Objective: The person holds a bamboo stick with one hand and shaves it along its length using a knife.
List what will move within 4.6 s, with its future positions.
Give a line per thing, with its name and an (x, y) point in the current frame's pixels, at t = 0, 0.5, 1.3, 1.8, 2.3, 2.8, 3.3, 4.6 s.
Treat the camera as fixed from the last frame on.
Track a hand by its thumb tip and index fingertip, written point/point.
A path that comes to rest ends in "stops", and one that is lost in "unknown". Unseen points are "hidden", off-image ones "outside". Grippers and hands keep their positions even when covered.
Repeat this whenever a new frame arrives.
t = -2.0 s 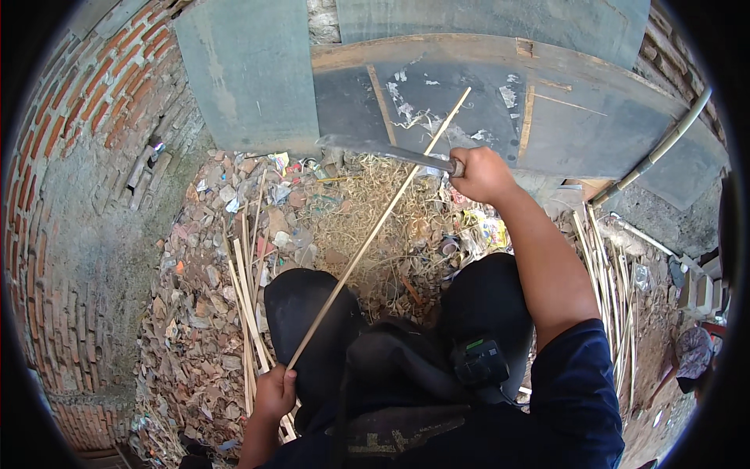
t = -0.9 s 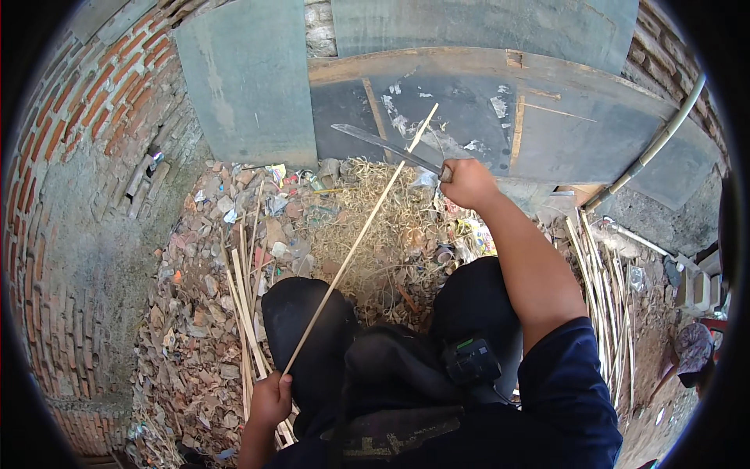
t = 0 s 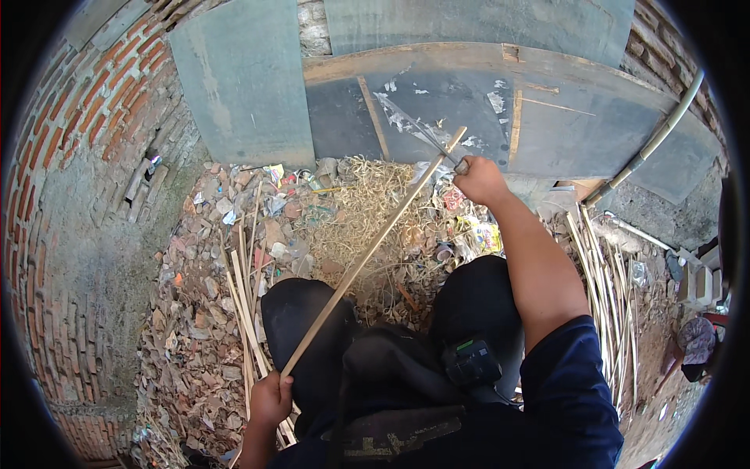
long bamboo stick: (364, 257) (359, 247) (352, 240) (356, 242) (352, 239) (352, 247) (365, 249) (349, 237)
long knife with wooden handle: (422, 131) (408, 135) (362, 190) (360, 201) (348, 195) (337, 237) (385, 149) (350, 195)
right hand: (459, 179)/(462, 172) (450, 180)/(452, 173) (432, 200)/(428, 189) (430, 203)/(428, 192) (422, 205)/(421, 197) (413, 223)/(409, 213) (437, 191)/(444, 176) (418, 206)/(417, 196)

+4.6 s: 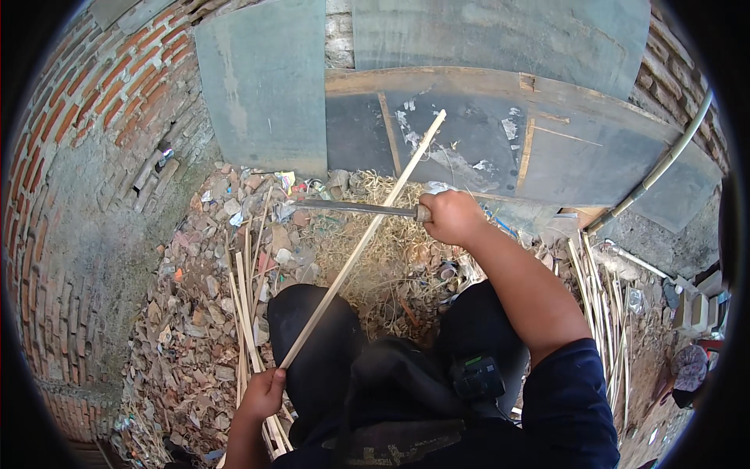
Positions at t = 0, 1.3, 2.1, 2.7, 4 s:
long bamboo stick: (359, 249) (370, 263) (362, 252) (353, 248) (361, 262)
long knife with wooden handle: (363, 208) (400, 177) (408, 154) (371, 196) (399, 181)
right hand: (429, 223)/(428, 213) (458, 199)/(459, 190) (456, 197)/(457, 187) (436, 212)/(436, 202) (459, 203)/(458, 193)

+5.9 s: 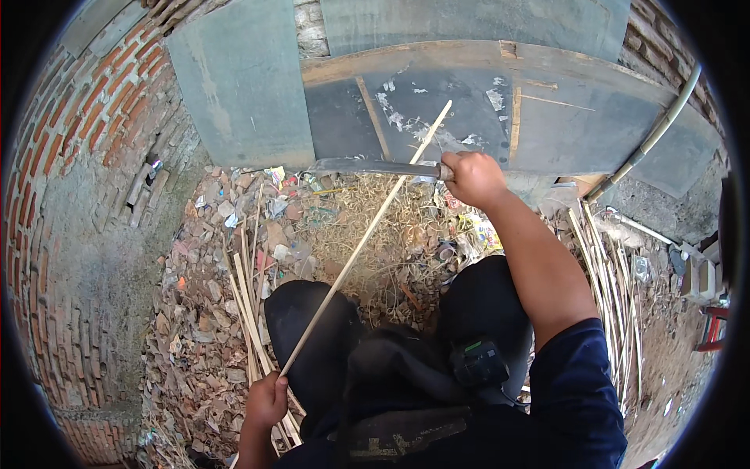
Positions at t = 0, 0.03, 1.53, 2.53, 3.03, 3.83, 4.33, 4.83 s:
long knife with wooden handle: (381, 166) (378, 175) (419, 147) (381, 194) (379, 190) (365, 188) (367, 181) (363, 196)
right hand: (456, 175)/(454, 166) (455, 176)/(451, 167) (471, 184)/(469, 171) (452, 200)/(447, 190) (450, 195)/(445, 181) (439, 198)/(434, 187) (434, 196)/(431, 185) (440, 189)/(438, 178)

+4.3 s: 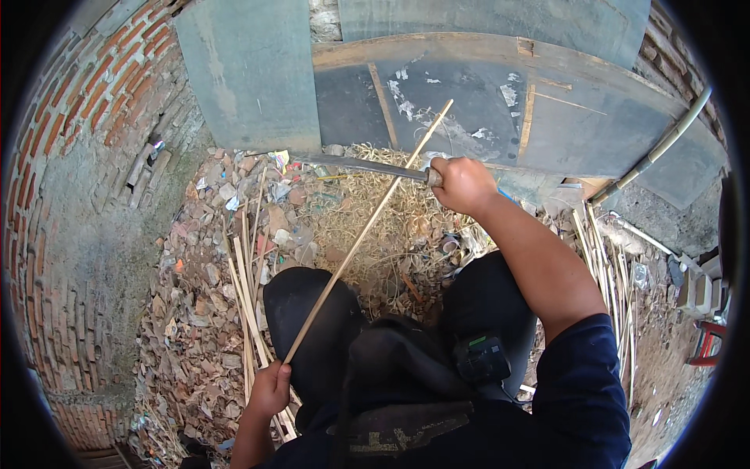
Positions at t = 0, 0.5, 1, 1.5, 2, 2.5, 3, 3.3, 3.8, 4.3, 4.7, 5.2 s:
long bamboo stick: (361, 237) (361, 237) (367, 230) (360, 223) (350, 221) (352, 225) (350, 228) (349, 229) (353, 227) (355, 232) (357, 228) (337, 219)
long knife with wooden handle: (373, 166) (368, 182) (375, 168) (430, 97) (368, 174) (354, 192) (356, 183) (349, 185) (384, 145) (401, 128) (371, 178) (385, 146)
right hand: (441, 185)/(438, 173) (446, 179)/(445, 167) (456, 170)/(455, 159) (461, 153)/(472, 145) (445, 184)/(439, 166) (435, 189)/(432, 177) (428, 190)/(427, 182) (428, 191)/(425, 183) (446, 176)/(443, 165) (456, 166)/(456, 156) (443, 186)/(442, 174) (453, 175)/(450, 155)

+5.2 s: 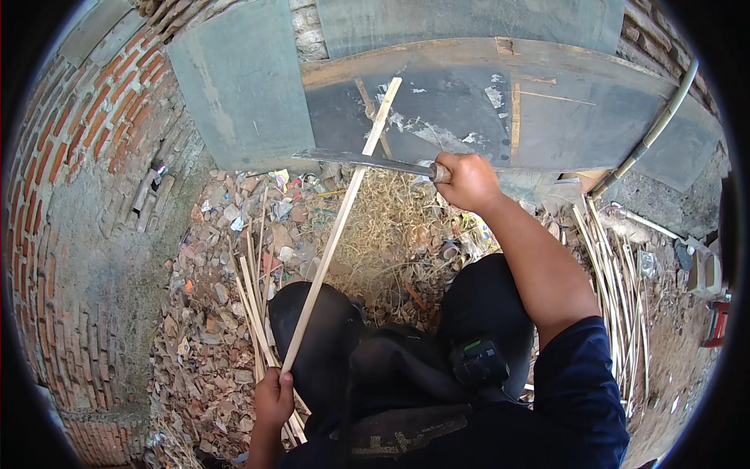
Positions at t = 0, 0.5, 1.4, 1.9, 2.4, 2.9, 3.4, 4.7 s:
long bamboo stick: (335, 234) (348, 240) (366, 247) (366, 249) (355, 244) (354, 246) (364, 253) (367, 249)
long knife with wooden handle: (374, 162) (348, 208) (400, 135) (401, 135) (384, 152) (390, 143) (400, 143) (408, 141)
right hand: (442, 184)/(438, 165) (427, 202)/(423, 190) (453, 171)/(453, 161) (452, 174)/(453, 162) (444, 178)/(444, 167) (450, 175)/(450, 163) (459, 175)/(457, 161) (470, 168)/(470, 156)

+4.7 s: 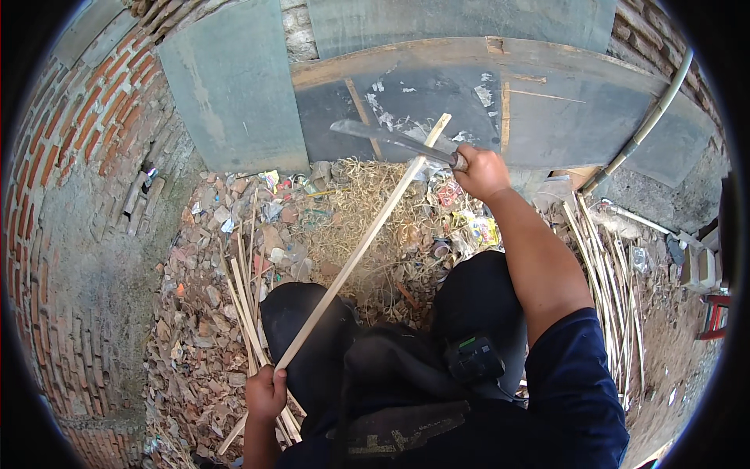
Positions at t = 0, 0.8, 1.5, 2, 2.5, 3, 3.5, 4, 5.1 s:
long bamboo stick: (360, 249) (362, 233) (341, 246) (336, 244) (333, 246) (335, 245) (339, 242) (340, 245) (351, 253)
long knife with wooden handle: (400, 140) (474, 122) (378, 146) (354, 186) (346, 178) (324, 220) (339, 186) (349, 175) (358, 182)
right hand: (462, 166)/(461, 155) (477, 157)/(483, 150) (437, 176)/(440, 160) (422, 196)/(417, 182) (409, 206)/(405, 195) (392, 229)/(390, 219) (401, 210)/(398, 199) (408, 205)/(407, 196) (429, 192)/(423, 179)

